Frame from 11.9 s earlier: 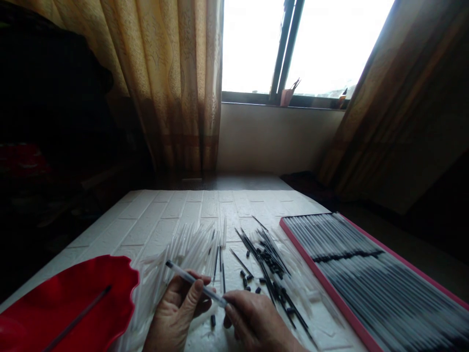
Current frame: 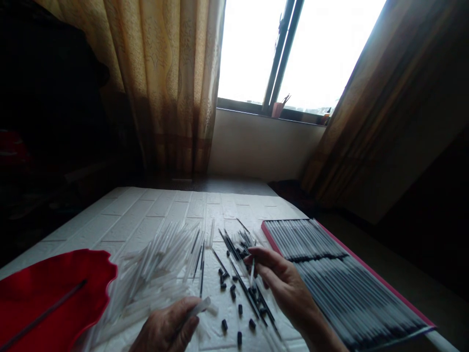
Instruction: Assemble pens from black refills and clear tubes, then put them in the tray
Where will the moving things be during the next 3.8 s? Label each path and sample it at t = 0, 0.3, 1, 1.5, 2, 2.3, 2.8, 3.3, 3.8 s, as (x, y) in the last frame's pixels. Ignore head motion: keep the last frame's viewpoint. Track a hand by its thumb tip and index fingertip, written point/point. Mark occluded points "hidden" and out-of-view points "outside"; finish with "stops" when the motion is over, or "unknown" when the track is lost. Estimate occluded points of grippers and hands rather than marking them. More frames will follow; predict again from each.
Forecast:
clear pen tube: hidden (196, 311) (197, 317) (197, 312) (200, 313) (203, 318) (205, 323) (208, 324) (209, 327)
black pen refill: (253, 268) (250, 276) (227, 295) (214, 298) hidden hidden hidden hidden hidden
small black end plug: (240, 338) (240, 338) (240, 338) (240, 338) (238, 334) (234, 317) (224, 318) (223, 319) (222, 323)
right hand: (252, 262)/(248, 254) (265, 264)/(251, 270) (239, 286)/(224, 290) (230, 314)/(223, 310) (247, 345)/(243, 344) (246, 327)/(236, 325) (231, 324)/(227, 322) (228, 325)/(225, 326) (223, 331)/(225, 327)

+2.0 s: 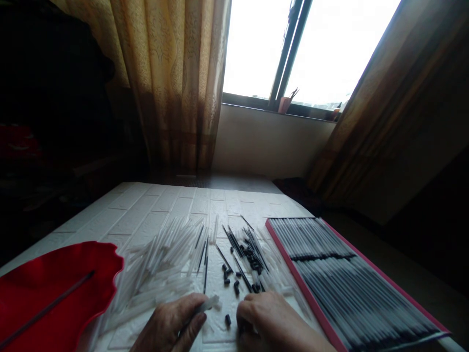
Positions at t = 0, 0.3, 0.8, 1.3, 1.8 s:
clear pen tube: (204, 307) (207, 313) (208, 317) (211, 318) (212, 321)
small black end plug: (241, 330) (238, 313) (227, 314) (226, 315) (226, 318)
left hand: (202, 319)/(212, 315) (205, 325)/(217, 311) (208, 326)/(219, 318) (205, 329)/(219, 318) (207, 334)/(218, 320)
right hand: (250, 340)/(246, 339) (250, 323)/(239, 320) (235, 319)/(230, 318) (232, 320)/(229, 321) (226, 325)/(229, 322)

